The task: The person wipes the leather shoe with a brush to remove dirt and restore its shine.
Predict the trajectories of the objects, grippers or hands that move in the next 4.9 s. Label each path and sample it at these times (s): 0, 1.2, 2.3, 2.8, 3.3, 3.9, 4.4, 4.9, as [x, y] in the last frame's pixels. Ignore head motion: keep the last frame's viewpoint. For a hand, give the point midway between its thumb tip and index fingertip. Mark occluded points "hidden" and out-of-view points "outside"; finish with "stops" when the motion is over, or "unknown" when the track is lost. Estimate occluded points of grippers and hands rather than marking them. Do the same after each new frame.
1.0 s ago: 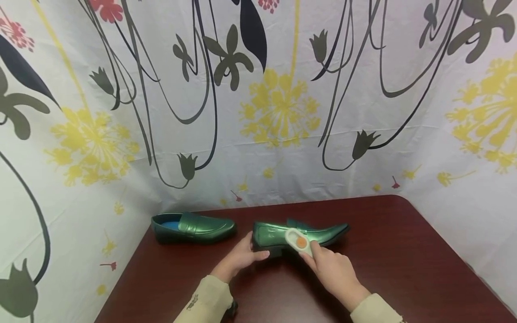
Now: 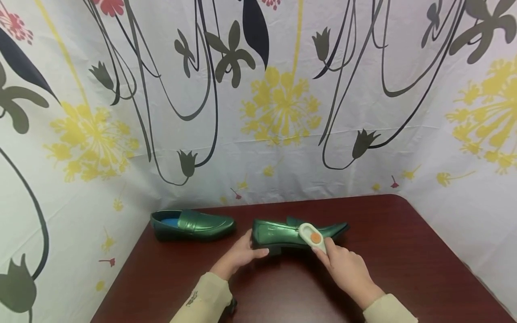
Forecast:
pale green shoe brush with orange button: [314, 238] [334, 232] [345, 227] [350, 225] [353, 224] [351, 224] [349, 226] [345, 226]
right hand: [326, 249] [344, 245] [354, 240] [359, 237] [361, 235] [358, 236] [356, 236] [353, 237]

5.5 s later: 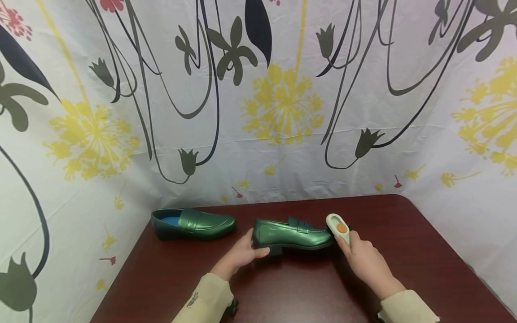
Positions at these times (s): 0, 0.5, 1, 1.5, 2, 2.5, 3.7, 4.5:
pale green shoe brush with orange button: [340, 228] [332, 229] [320, 232] [313, 233] [306, 232] [300, 231] [283, 232] [271, 234]
right hand: [348, 241] [339, 242] [328, 244] [321, 245] [314, 244] [308, 243] [291, 243] [282, 245]

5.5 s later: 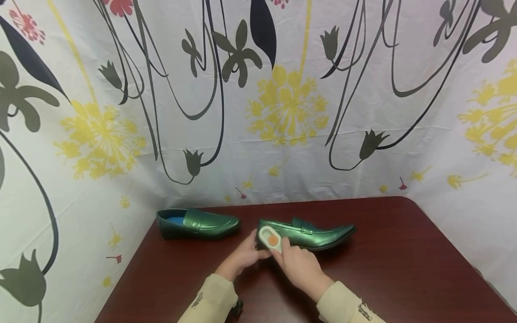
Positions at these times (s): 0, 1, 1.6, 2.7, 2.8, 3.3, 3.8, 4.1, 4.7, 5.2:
pale green shoe brush with orange button: [272, 240] [279, 241] [287, 242] [301, 242] [301, 242] [306, 243] [310, 244] [312, 243] [318, 243] [330, 240]
right hand: [284, 251] [291, 253] [298, 254] [311, 255] [312, 255] [317, 256] [320, 257] [322, 256] [329, 255] [341, 253]

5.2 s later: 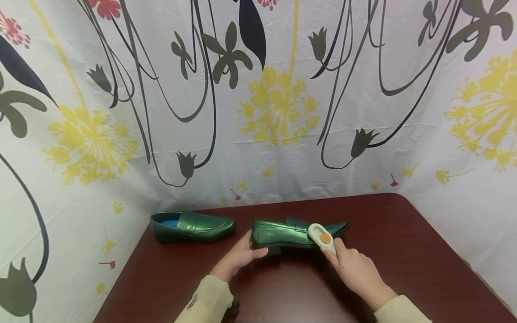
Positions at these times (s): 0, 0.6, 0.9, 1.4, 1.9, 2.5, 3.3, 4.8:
pale green shoe brush with orange button: [323, 238] [333, 235] [337, 234] [343, 230] [347, 228] [353, 226] [352, 224] [342, 228]
right hand: [334, 250] [343, 248] [346, 247] [352, 244] [356, 241] [360, 239] [360, 236] [350, 240]

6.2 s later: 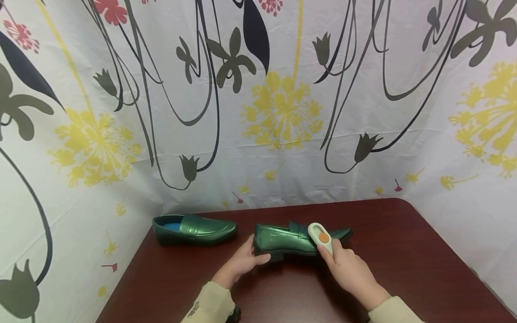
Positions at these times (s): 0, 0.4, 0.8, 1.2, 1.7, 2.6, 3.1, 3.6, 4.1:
pale green shoe brush with orange button: [322, 238] [319, 238] [312, 237] [307, 237] [300, 237] [285, 236] [277, 235] [270, 237] [268, 241]
right hand: [330, 250] [325, 249] [319, 249] [315, 249] [309, 248] [292, 245] [286, 244] [280, 244] [279, 252]

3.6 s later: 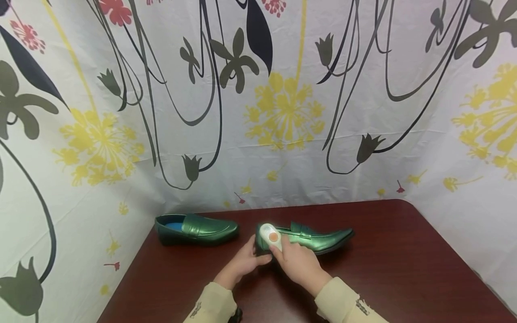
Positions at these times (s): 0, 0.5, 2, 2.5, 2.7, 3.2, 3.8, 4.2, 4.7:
pale green shoe brush with orange button: [272, 237] [270, 241] [284, 249] [290, 250] [293, 251] [299, 251] [307, 251] [313, 251] [327, 248]
right hand: [282, 245] [281, 252] [296, 260] [303, 261] [305, 262] [313, 263] [319, 264] [325, 262] [338, 260]

